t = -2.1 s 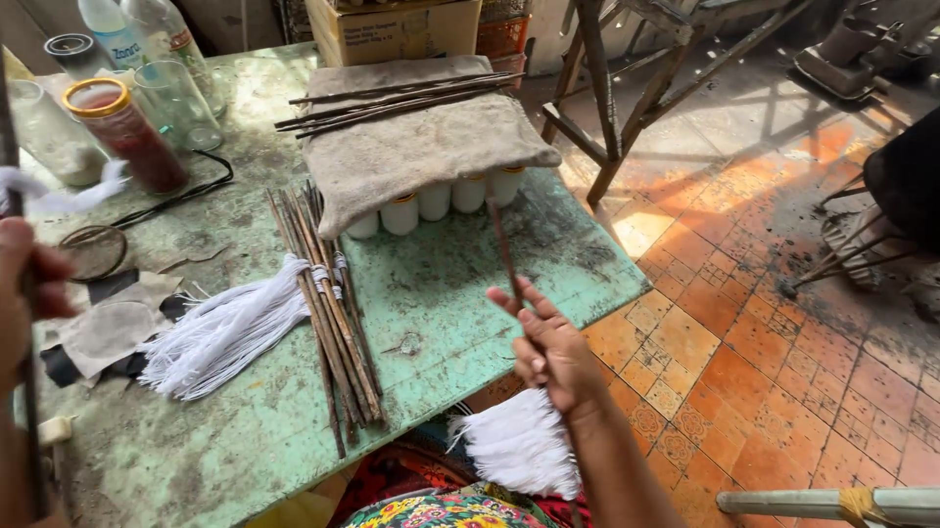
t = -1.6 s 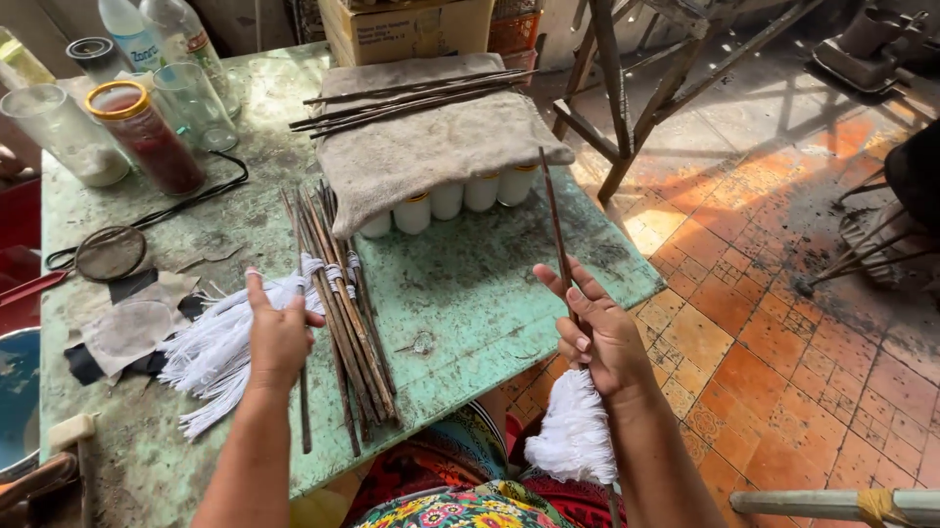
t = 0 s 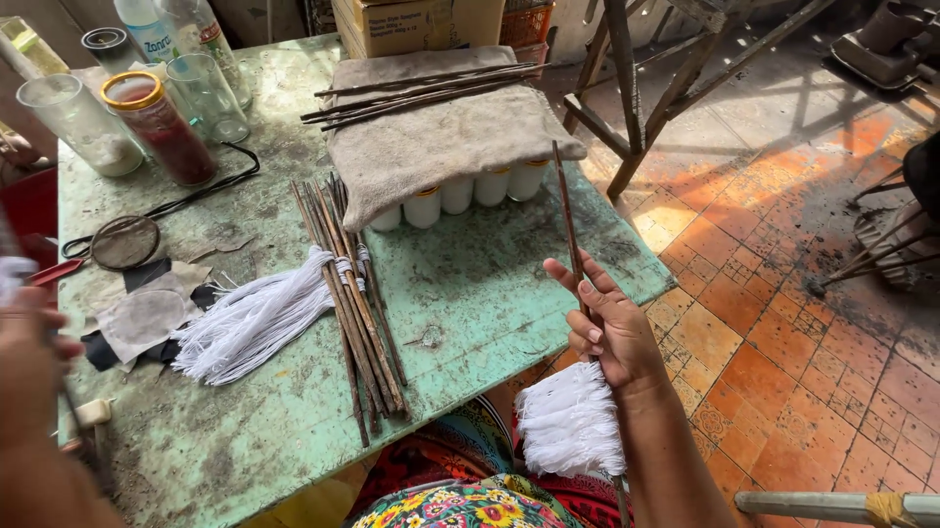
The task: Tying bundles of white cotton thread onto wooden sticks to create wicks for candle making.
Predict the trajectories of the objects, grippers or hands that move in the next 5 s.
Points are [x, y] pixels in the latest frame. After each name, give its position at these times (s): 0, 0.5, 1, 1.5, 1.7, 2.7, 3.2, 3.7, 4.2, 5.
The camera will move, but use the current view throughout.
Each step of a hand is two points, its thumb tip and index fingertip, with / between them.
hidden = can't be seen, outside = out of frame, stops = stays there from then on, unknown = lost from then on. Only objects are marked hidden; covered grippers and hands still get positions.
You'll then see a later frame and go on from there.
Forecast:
long dark wooden stick: [585, 311] [571, 327] [507, 252] [549, 233] [586, 242] [583, 256] [591, 250] [593, 248] [595, 244] [584, 258]
large bundle of white threads: [570, 422] [572, 419] [555, 373] [558, 320] [540, 321] [577, 335] [575, 334] [575, 335] [582, 327] [584, 340]
wooden stick with white wicks: [32, 337] [349, 307] hidden hidden hidden hidden hidden hidden hidden hidden
small bunch of white threads: hidden hidden hidden hidden hidden [536, 253] [543, 254] [537, 245] [540, 253] [505, 224]
left hand: [76, 288]/[13, 252] [373, 276]/[348, 262] [450, 168]/[469, 188] [548, 236]/[555, 219] [554, 278]/[554, 261] [566, 284]/[566, 273] [574, 282]/[569, 271] [558, 265]/[549, 261] [562, 269]/[564, 266] [530, 219]/[535, 227]
right hand: [584, 286]/[570, 252] [562, 284]/[553, 256] [582, 271]/[571, 235] [567, 260]/[559, 241] [588, 265]/[573, 251] [574, 284]/[575, 279] [579, 271]/[579, 273] [593, 261]/[586, 265] [580, 267]/[577, 262] [577, 282]/[575, 282]

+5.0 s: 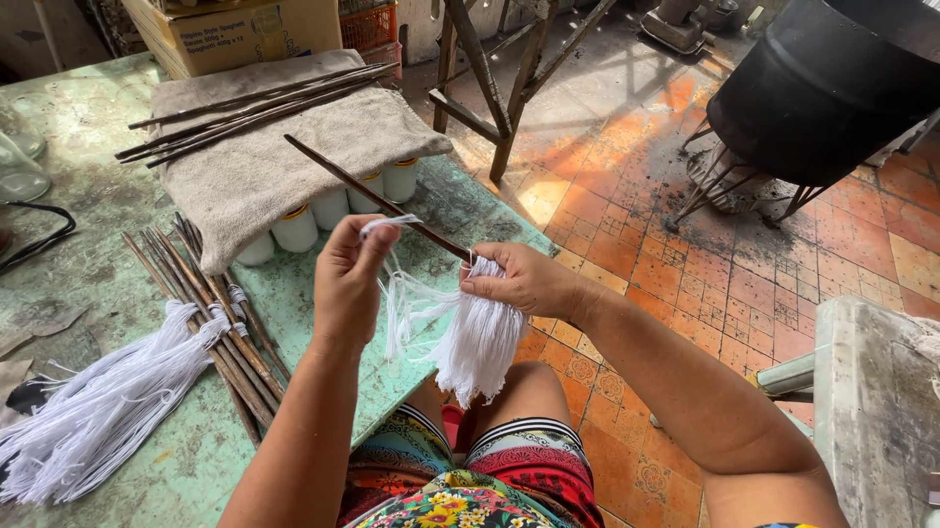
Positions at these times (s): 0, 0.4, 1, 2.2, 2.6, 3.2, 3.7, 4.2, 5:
large bundle of white threads: [479, 334] [473, 331] [471, 330] [471, 324] [466, 322] [471, 317] [463, 323] stops
small bunch of white threads: [373, 241] [414, 267] [416, 269] [379, 227] [405, 260] [405, 249] [410, 270] [401, 264] [383, 252]
left hand: [397, 230]/[406, 236] [452, 288]/[447, 277] [458, 290]/[452, 279] [377, 226]/[396, 250] [450, 289]/[433, 275] [429, 257]/[425, 256] [448, 285]/[442, 277] [430, 266]/[431, 271] [411, 259]/[415, 262]
right hand: [460, 281]/[458, 280] [456, 278]/[454, 278] [464, 280]/[464, 261] [457, 276]/[454, 270] [453, 267]/[449, 262] [454, 274]/[454, 266] [454, 268]/[453, 261] [452, 271]/[447, 260] [452, 277]/[445, 272]

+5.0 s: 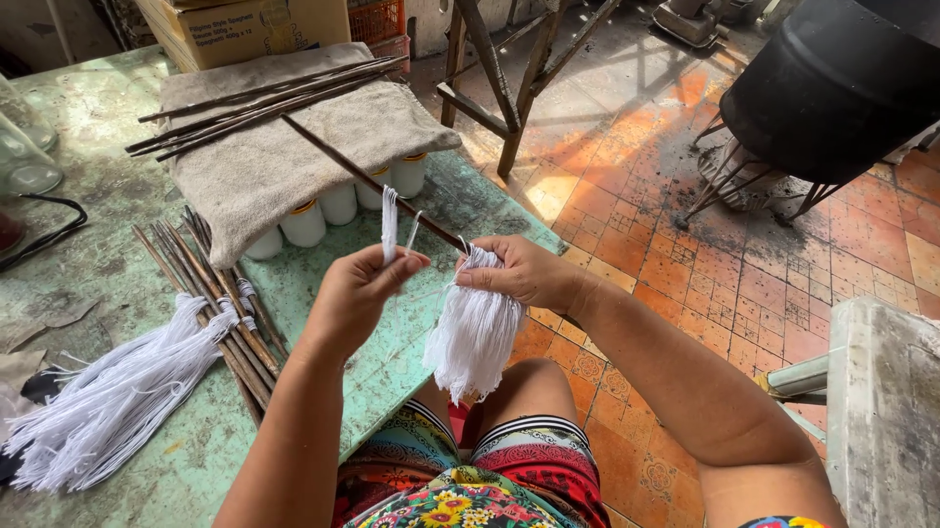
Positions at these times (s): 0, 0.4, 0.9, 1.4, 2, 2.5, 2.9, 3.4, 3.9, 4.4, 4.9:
small bunch of white threads: [389, 249] [411, 265] [353, 240] [371, 250] [397, 270] [397, 266] [379, 234] [363, 239] [395, 265] [346, 223] [356, 231]
left hand: [417, 257]/[421, 260] [453, 283]/[450, 280] [367, 228]/[383, 239] [400, 255]/[402, 253] [454, 293]/[448, 279] [435, 270]/[440, 275] [399, 230]/[415, 238] [405, 239]/[406, 240] [439, 275]/[437, 263] [372, 223]/[387, 232] [372, 225]/[393, 245]

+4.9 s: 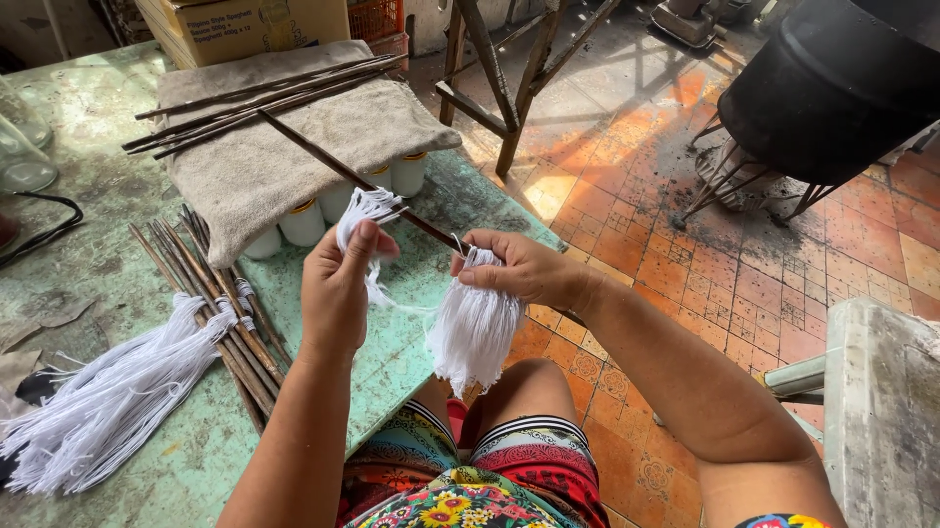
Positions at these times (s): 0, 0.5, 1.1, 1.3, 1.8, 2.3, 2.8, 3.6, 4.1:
long dark wooden stick: [448, 242] [441, 244] [449, 237] [452, 231] [480, 271] [454, 322] [483, 279] [483, 293] [465, 342]
large bundle of white threads: [474, 323] [468, 326] [471, 313] [470, 316] [504, 328] [447, 383] [465, 340] [473, 356] [456, 429]
thin wooden stick: hidden hidden hidden hidden hidden hidden hidden [237, 107] [163, 174]
small bunch of white threads: [357, 229] [393, 253] [386, 257] [368, 232] [409, 244] [411, 277] [409, 281] [450, 293] [418, 318]
left hand: [374, 223]/[394, 244] [428, 245]/[422, 253] [426, 273]/[417, 248] [388, 250]/[388, 246] [321, 221]/[330, 211] [395, 197]/[417, 232] [362, 212]/[365, 210] [241, 94]/[244, 104] [47, 72]/[12, 145]
right hand: [457, 268]/[458, 274] [469, 256]/[461, 258] [463, 241]/[447, 253] [465, 232]/[451, 250] [479, 274]/[473, 293] [428, 277]/[418, 290] [481, 246]/[457, 217] [482, 263]/[458, 240] [469, 311]/[416, 284]

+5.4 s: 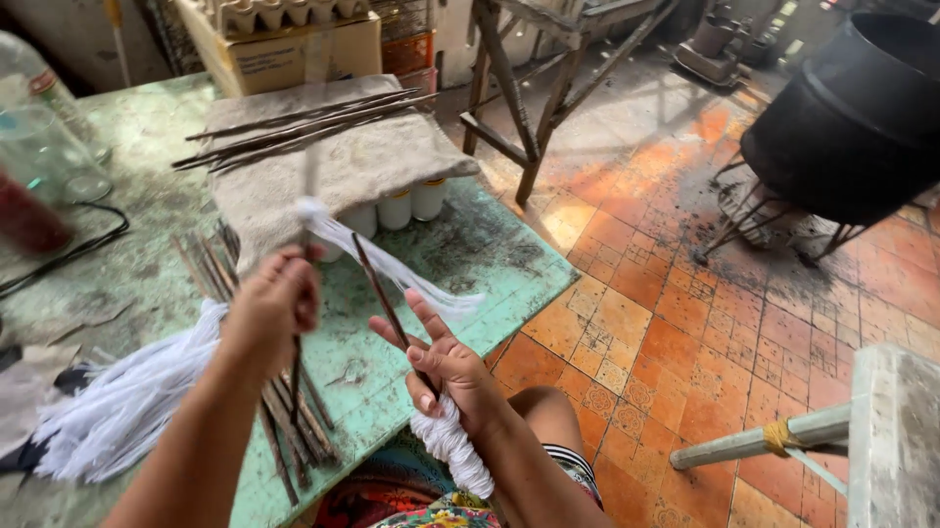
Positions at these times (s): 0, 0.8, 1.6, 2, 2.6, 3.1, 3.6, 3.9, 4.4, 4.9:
long dark wooden stick: [427, 384] [487, 361] [436, 298] [458, 281] [471, 272] [479, 270] [482, 276] [481, 286] [483, 277] [477, 284]
large bundle of white threads: [449, 444] [475, 428] [450, 355] [454, 352] [474, 344] [479, 341] [485, 350] [488, 355] stops
thin wooden stick: [307, 227] [258, 363] hidden hidden hidden hidden hidden hidden hidden hidden
small bunch of white threads: [385, 264] [148, 379] hidden hidden hidden hidden hidden hidden hidden hidden
left hand: [299, 272]/[323, 264] [272, 344]/[251, 333] [370, 234]/[397, 255] [449, 311]/[446, 291] [466, 306]/[461, 300] [438, 293]/[455, 292] [454, 294]/[462, 299] [399, 254]/[417, 262] [459, 301]/[459, 302] [432, 270]/[441, 274]
right hand: [416, 353]/[412, 294] [472, 319]/[460, 288] [464, 328]/[454, 276] [463, 299]/[451, 288] [467, 292]/[463, 286] [472, 290]/[471, 290] [477, 297]/[475, 294] [474, 303]/[474, 302] [477, 296]/[475, 295] [470, 304]/[471, 304]

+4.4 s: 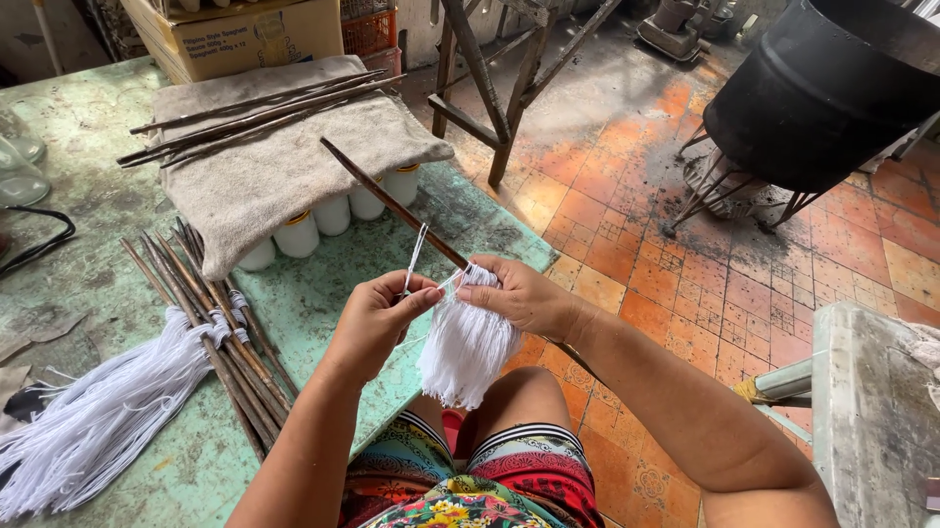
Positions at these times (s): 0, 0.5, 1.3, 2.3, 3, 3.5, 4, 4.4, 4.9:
small bunch of white threads: [410, 274] [395, 263] [396, 273] [388, 266] [389, 269] [380, 263] [405, 272] [400, 277] [378, 241]
left hand: [440, 290]/[439, 291] [410, 260]/[419, 264] [397, 262]/[405, 266] [393, 260]/[401, 270] [416, 280]/[418, 275] [390, 257]/[405, 262] [445, 307]/[439, 295] [433, 293]/[430, 291] [387, 246]/[400, 254]
right hand: [458, 285]/[456, 283] [451, 293]/[452, 293] [442, 288]/[446, 292] [443, 290]/[448, 295] [440, 293]/[441, 294] [449, 297]/[446, 291] [455, 293]/[454, 283] [451, 290]/[450, 283] [449, 287]/[451, 286]

